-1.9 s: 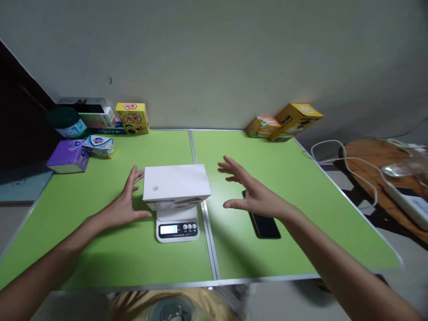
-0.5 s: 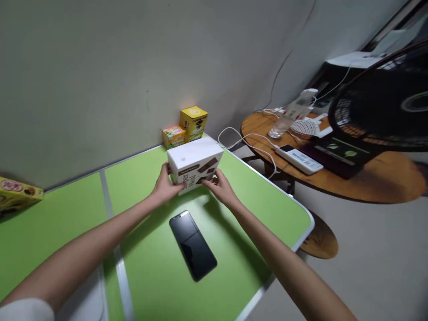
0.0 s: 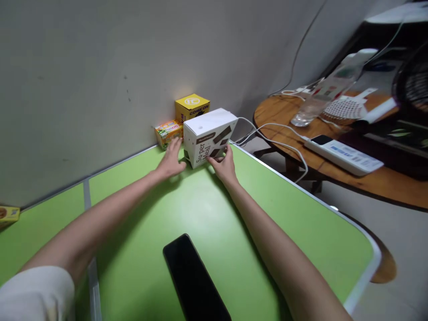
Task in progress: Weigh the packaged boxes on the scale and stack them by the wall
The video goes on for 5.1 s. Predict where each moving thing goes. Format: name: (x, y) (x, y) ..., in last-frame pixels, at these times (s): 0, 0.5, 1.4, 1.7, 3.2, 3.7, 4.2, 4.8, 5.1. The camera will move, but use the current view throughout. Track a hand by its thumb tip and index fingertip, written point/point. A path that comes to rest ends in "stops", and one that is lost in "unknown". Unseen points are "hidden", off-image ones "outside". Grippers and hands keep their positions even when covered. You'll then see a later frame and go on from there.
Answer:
white Super Meal box: (209, 137) (209, 135) (167, 132) (167, 128) (170, 131) stops
small orange box: (168, 133) (174, 131) (144, 179) (158, 165) (207, 133) (208, 132) (206, 139) stops
left hand: (184, 161)/(183, 136) (175, 141)/(172, 126) (134, 190)/(138, 168) (150, 176)/(150, 153) (198, 146)/(191, 138) (199, 147)/(192, 138) (189, 169)/(187, 157) outside/(18, 274) outside
right hand: (207, 155)/(225, 139) (222, 148)/(238, 120) (176, 131)/(161, 113) (173, 126)/(164, 113) (206, 136)/(213, 127) (211, 135)/(214, 128) (199, 153)/(205, 143) outside outside

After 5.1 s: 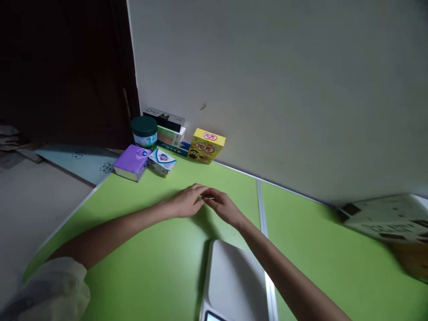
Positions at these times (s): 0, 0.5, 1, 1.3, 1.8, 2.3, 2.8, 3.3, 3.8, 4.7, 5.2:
white and blue soap box: (162, 160) (162, 159) (242, 270) (243, 278) (241, 277) (245, 281) outside outside outside outside outside
left hand: (201, 200)/(210, 190) (155, 192)/(160, 186) (213, 271)/(218, 248) (213, 284)/(223, 241) (215, 288)/(224, 243) (224, 286)/(239, 257) outside outside outside outside outside
right hand: (202, 197)/(197, 193) (163, 170)/(169, 154) (255, 295)/(253, 255) (255, 315)/(257, 263) outside/(303, 308) (264, 314)/(260, 274) outside outside outside outside outside

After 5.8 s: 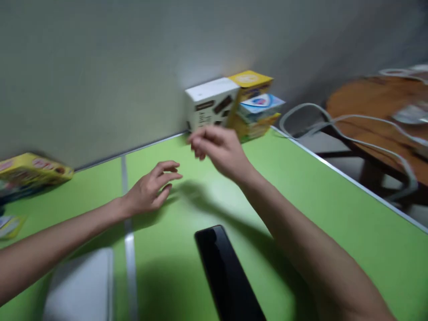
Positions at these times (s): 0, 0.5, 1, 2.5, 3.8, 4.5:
yellow soap box: (10, 226) (10, 226) (15, 228) (62, 296) (271, 90) (274, 90)
left hand: (170, 185)/(185, 179) (30, 247)/(42, 241) (37, 247)/(47, 245) outside/(49, 275) (256, 101)/(257, 87) (258, 107)/(264, 81)
right hand: (197, 136)/(194, 145) (36, 244)/(27, 244) (23, 234)/(26, 224) outside/(83, 302) (290, 76)/(272, 93) (290, 81)/(290, 80)

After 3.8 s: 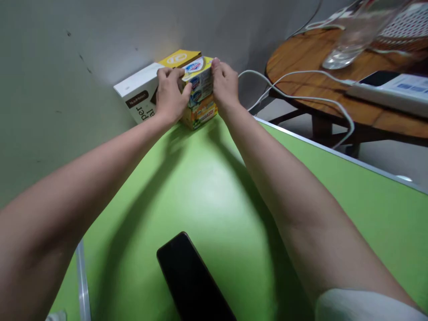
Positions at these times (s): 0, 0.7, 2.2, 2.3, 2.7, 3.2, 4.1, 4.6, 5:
yellow soap box: (198, 72) (200, 71) hidden hidden hidden (198, 84) stops
left hand: (189, 87)/(183, 72) (193, 92)/(187, 64) (6, 313)/(17, 296) (1, 317)/(12, 301) (7, 320)/(18, 309) (4, 320)/(18, 311) outside outside outside
right hand: (207, 53)/(201, 75) (211, 58)/(212, 57) outside outside outside outside outside outside outside

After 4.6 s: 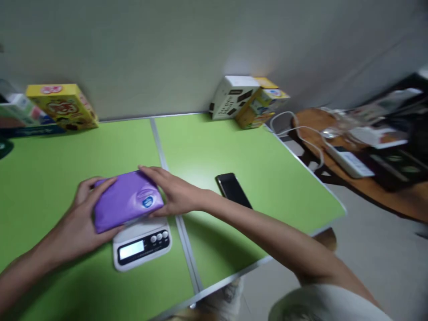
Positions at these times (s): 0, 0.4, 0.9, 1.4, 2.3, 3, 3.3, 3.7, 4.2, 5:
purple tissue pack: (127, 201) (199, 157) (311, 61) (293, 68) (273, 74) stops
yellow puff snack box: (64, 107) (64, 107) (64, 107) (64, 107) (64, 107) (64, 107) (64, 107) (73, 113) (87, 121) (116, 195)
left hand: (124, 219)/(116, 177) (200, 170)/(187, 137) (298, 76)/(305, 43) (284, 58)/(300, 51) (256, 111)/(279, 97) (129, 193)/(143, 176) (90, 148)/(90, 132) (88, 138)/(84, 124) (82, 131)/(64, 100) (99, 222)/(63, 163)
right hand: (152, 217)/(139, 166) (227, 166)/(226, 130) (311, 71)/(334, 48) (291, 81)/(325, 59) (273, 112)/(279, 98) (132, 200)/(96, 204) (96, 152)/(87, 149) (89, 113)/(74, 95) (103, 125)/(95, 107) (162, 204)/(145, 151)

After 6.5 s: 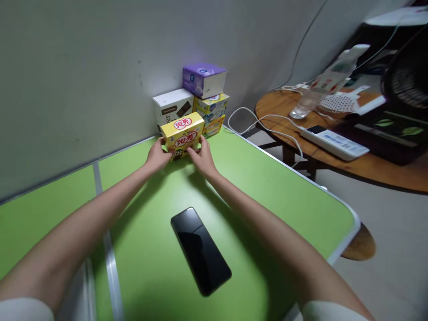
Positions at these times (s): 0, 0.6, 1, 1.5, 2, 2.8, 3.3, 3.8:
yellow puff snack box: (183, 136) (183, 119) (184, 120) (192, 127) (192, 127) hidden hidden hidden
left hand: (173, 152)/(168, 140) (177, 139)/(171, 134) (177, 141)/(171, 134) (122, 200)/(128, 182) outside (23, 244)/(33, 235) (30, 244)/(39, 241) (27, 240)/(36, 233)
right hand: (187, 148)/(197, 132) (182, 146)/(187, 130) (184, 146)/(186, 133) (135, 187)/(134, 188) outside outside outside outside

